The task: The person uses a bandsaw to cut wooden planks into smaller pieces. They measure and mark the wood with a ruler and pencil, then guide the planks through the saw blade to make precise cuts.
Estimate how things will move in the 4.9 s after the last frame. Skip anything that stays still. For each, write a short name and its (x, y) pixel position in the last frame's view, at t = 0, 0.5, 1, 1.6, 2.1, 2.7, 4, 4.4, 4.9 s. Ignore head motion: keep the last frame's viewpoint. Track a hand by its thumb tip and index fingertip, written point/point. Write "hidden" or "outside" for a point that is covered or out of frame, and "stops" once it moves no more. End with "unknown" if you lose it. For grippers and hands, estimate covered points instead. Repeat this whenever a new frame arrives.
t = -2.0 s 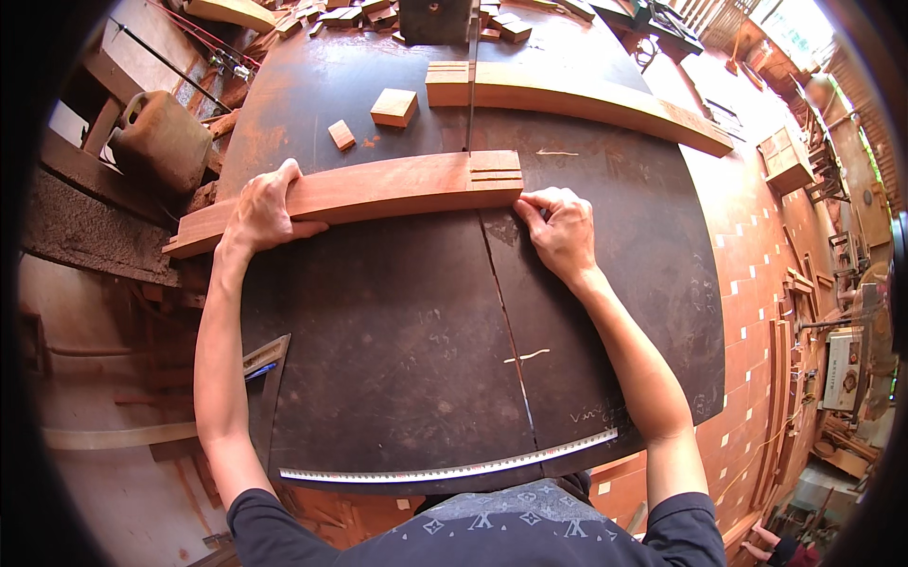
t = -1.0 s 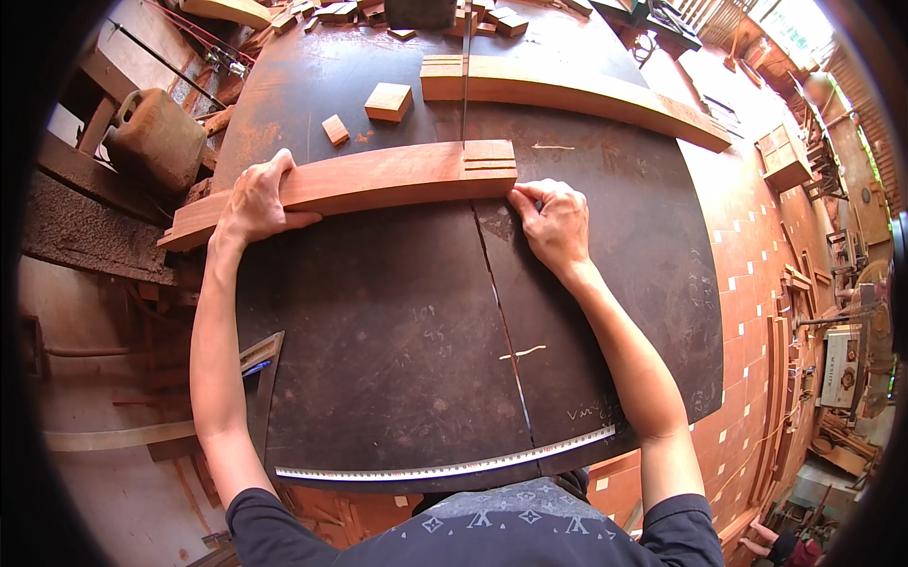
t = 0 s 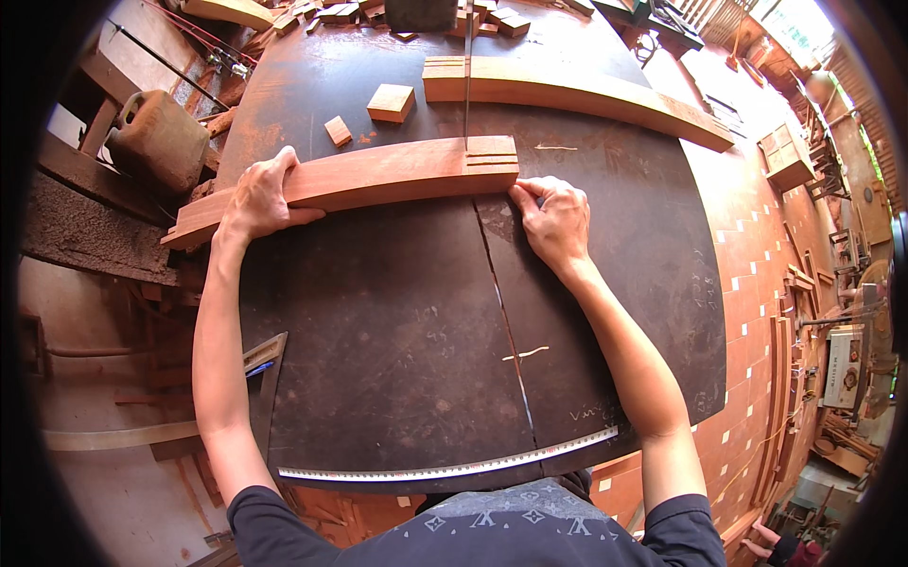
curved wooden plank with slotted ends: (353, 179) (352, 176) (354, 174) (345, 178) (334, 182) (330, 179) (331, 175) (332, 172) (323, 175)
right hand: (513, 189)/(515, 183) (512, 186)/(514, 181) (510, 185)/(515, 179) (510, 183)/(513, 179) (491, 188)/(495, 184) (489, 183)/(495, 180) (489, 178)/(497, 177) stops

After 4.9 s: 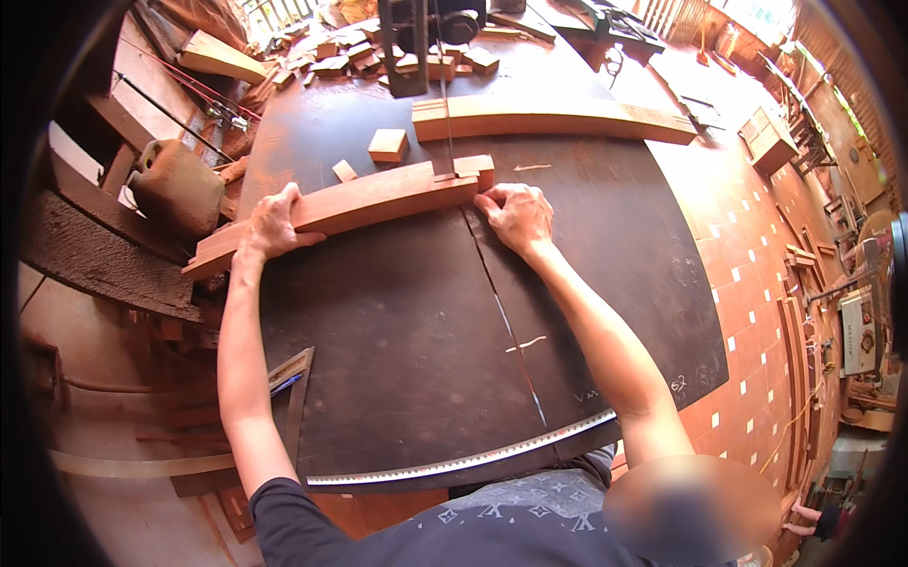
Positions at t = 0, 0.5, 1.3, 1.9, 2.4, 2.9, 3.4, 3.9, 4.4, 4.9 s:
curved wooden plank with slotted ends: (338, 207) (330, 267) (529, 316) (722, 371) (656, 499) (626, 489) (639, 470) (631, 454) stops
left hand: (318, 236)/(295, 203) (331, 282)/(304, 244) (423, 346)/(395, 296) (580, 407)/(589, 377) (641, 386)/(671, 363) (671, 394)/(710, 374) (665, 392)/(697, 357) (671, 406)/(701, 361) (610, 447)/(650, 409) (501, 472)/(482, 431)
right hand: (477, 199)/(485, 200) (510, 265)/(523, 234) (660, 323)/(666, 281) (731, 488)/(728, 483) (592, 510)/(582, 525) (569, 486)/(557, 490) (591, 471)/(577, 476) (554, 511)/(548, 510) (709, 433)/(710, 430) (662, 165)/(667, 151)

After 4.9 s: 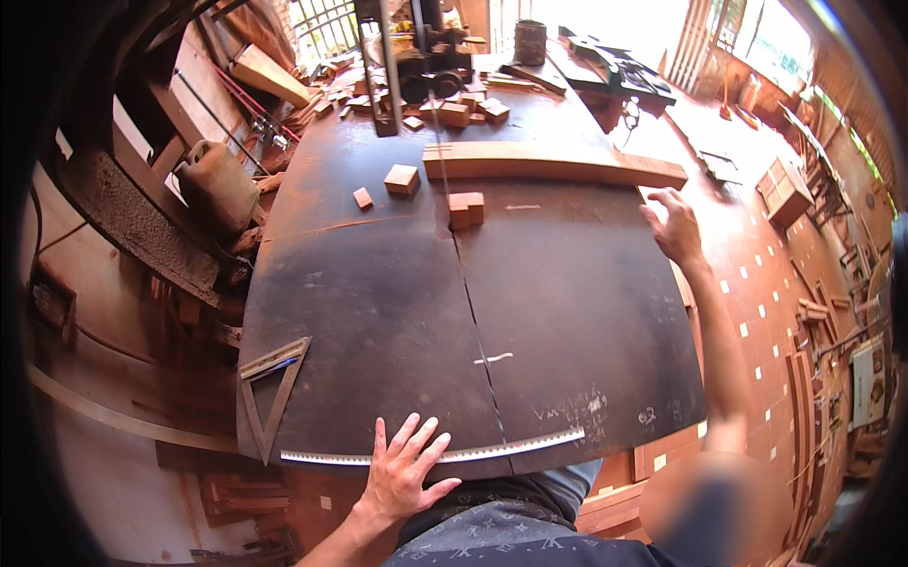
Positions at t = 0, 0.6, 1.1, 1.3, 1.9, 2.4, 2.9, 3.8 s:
curved wooden plank with slotted ends: (556, 162) (562, 167) (639, 208) (659, 228) (613, 286) (499, 319) (524, 341) (516, 342)
long metal ruler: (443, 456) (443, 456) (443, 456) (443, 456) (443, 456) (443, 456) (443, 456) (400, 435)
left hand: (461, 481)/(447, 438) (455, 469)/(430, 446) (445, 464)/(422, 438) (443, 462)/(421, 436) (424, 419)/(400, 382) (379, 342)/(381, 331) (391, 386)/(374, 343) (372, 441)/(369, 432)
right hand: (647, 209)/(654, 196) (567, 183)/(572, 152) (645, 225)/(654, 205) (673, 243)/(683, 235) (658, 290)/(668, 296) (558, 314)/(570, 301) (549, 381)/(561, 366) (546, 402)/(552, 399)

